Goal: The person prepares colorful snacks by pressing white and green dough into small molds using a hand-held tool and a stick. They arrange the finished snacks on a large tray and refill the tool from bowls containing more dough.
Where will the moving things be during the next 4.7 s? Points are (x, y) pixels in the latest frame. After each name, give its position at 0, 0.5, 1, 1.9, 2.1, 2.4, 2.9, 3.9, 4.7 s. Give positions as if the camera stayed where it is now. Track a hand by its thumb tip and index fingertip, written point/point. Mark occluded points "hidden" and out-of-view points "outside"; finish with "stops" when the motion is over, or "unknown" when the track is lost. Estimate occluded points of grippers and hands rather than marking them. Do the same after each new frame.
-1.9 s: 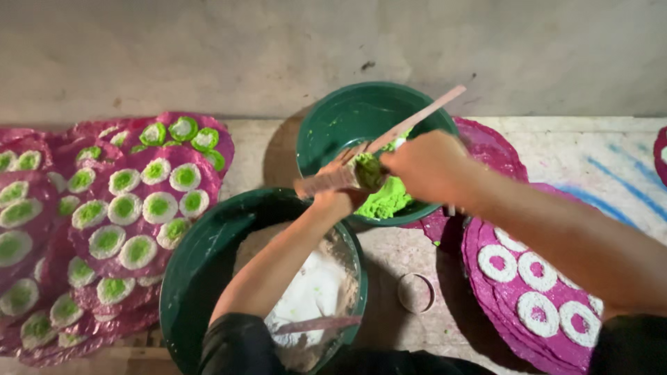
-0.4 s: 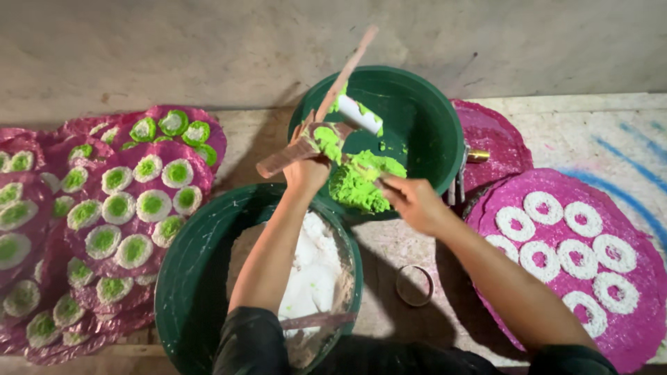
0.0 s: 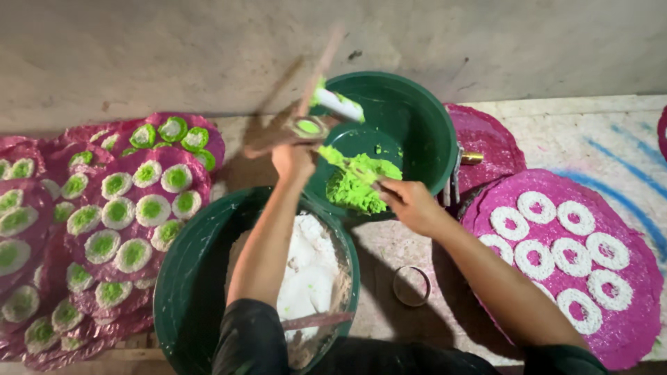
wooden press for green dough: (307, 127) (417, 222) (541, 356) (621, 282) (602, 275) (609, 272) (605, 222) (577, 227) (590, 214)
wooden stick for green dough: (361, 173) (395, 179) stops
left hand: (306, 127)/(300, 112) (408, 250)/(424, 227) (533, 357)/(530, 322) (531, 218)/(556, 214) (512, 210)/(540, 214) (518, 207)/(545, 212) (523, 163)/(542, 155) (517, 162)/(538, 159) (530, 147)/(546, 156)
right hand: (381, 195)/(377, 184) (530, 173)/(485, 120) outside outside/(646, 333) (651, 306)/(631, 340) (655, 298)/(635, 333) outside/(614, 252) (632, 251)/(602, 275) (645, 238)/(602, 252)

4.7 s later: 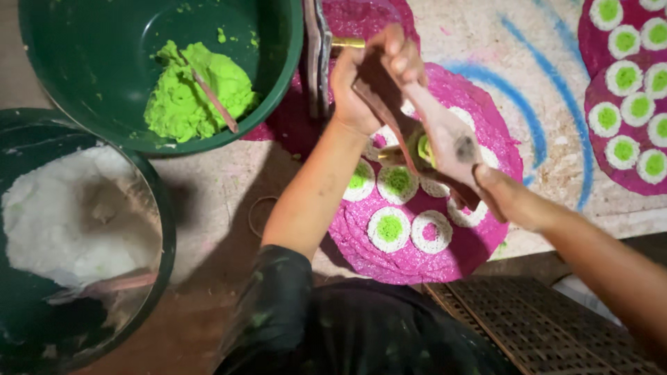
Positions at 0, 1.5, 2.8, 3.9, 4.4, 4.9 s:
wooden press for green dough: (432, 141) (440, 100) (449, 169) (482, 240) (509, 207) (527, 196)
left hand: (360, 46)/(382, 59) (370, 17)/(386, 38) (394, 73)/(411, 98) (433, 151)/(444, 172) (460, 125)/(465, 142) (480, 98)/(489, 118)
right hand: (484, 170)/(453, 177) (475, 117)/(477, 156) (485, 197)/(476, 218) (513, 264)/(494, 287) (541, 242)/(526, 242) (562, 232)/(536, 250)

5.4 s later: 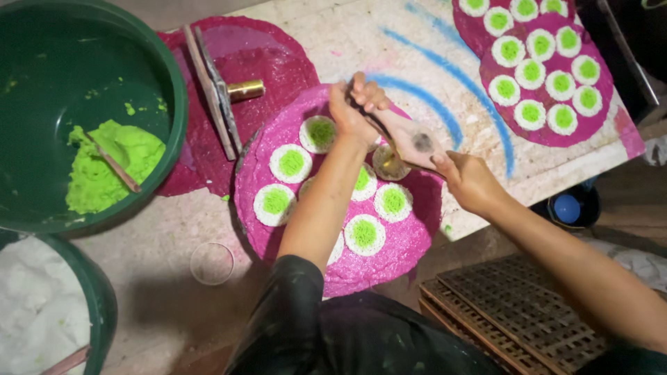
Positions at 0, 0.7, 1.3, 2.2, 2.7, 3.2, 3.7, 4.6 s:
wooden press for green dough: (406, 139) (382, 105) (383, 102) (411, 151) (220, 289) (174, 296) (189, 252) (189, 252)
round pink sheet with ten snacks: (339, 187) (339, 187) (339, 187) (339, 187) (339, 187) (339, 187) (343, 199) (533, 128)
left hand: (344, 79)/(355, 92) (325, 37)/(331, 60) (342, 52)/(349, 55) (331, 216)/(314, 180) (252, 299)/(244, 295) (211, 284)/(202, 280) (248, 193)/(242, 176) (470, 81)/(466, 77)
right hand: (439, 154)/(442, 167) (407, 115)/(416, 129) (412, 120)/(415, 137) (439, 201)/(431, 208) (437, 210)/(433, 199) (422, 193)/(434, 182) (424, 197)/(429, 192) (638, 123)/(632, 124)

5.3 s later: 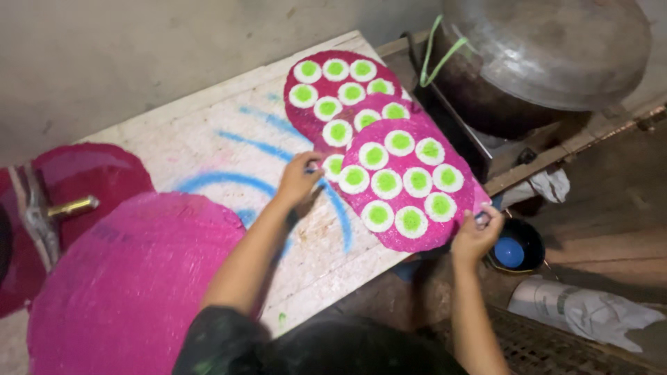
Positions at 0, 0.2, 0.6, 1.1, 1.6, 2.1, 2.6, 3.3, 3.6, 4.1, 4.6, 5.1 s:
wooden press for white dough: (39, 216) (39, 216) (39, 216) (39, 216) (73, 198) (36, 164) (188, 252) outside outside outside outside outside
round pink sheet with ten snacks: (406, 185) (426, 181) (426, 181) (426, 181) (426, 181) (426, 181) (426, 181) (426, 181) (426, 181) hidden hidden hidden
small ring mold: outside outside outside outside outside (51, 357) (160, 329) stops
left hand: (321, 170)/(319, 156) (225, 223)/(217, 208) (110, 358)/(74, 360) outside outside outside (97, 316)/(71, 308) outside outside outside outside outside
right hand: (469, 211)/(480, 206) (393, 208)/(391, 204) (227, 266)/(225, 265) (44, 277)/(50, 276) (70, 236)/(75, 193) (40, 187)/(60, 184) (203, 307)/(217, 278) outside/(156, 339) outside outside outside outside

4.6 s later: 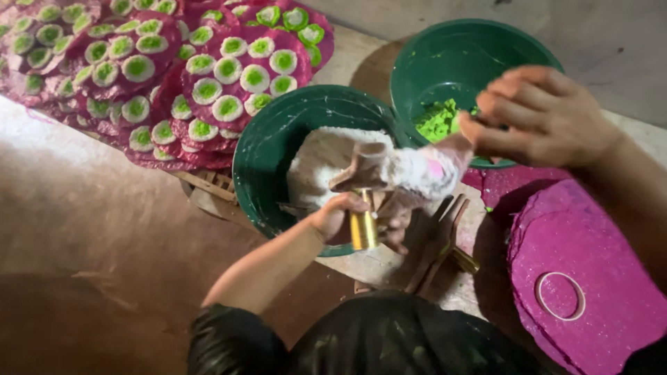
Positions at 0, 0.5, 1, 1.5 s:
wooden press for white dough: (380, 172) (359, 190) (287, 193) (265, 206)
left hand: (361, 206)/(412, 203) (371, 209)/(380, 199) (312, 202)/(286, 171) (286, 192)/(266, 185)
right hand: (476, 127)/(464, 120) (373, 223)/(375, 205) (422, 182)/(414, 163) (406, 198)/(402, 185)

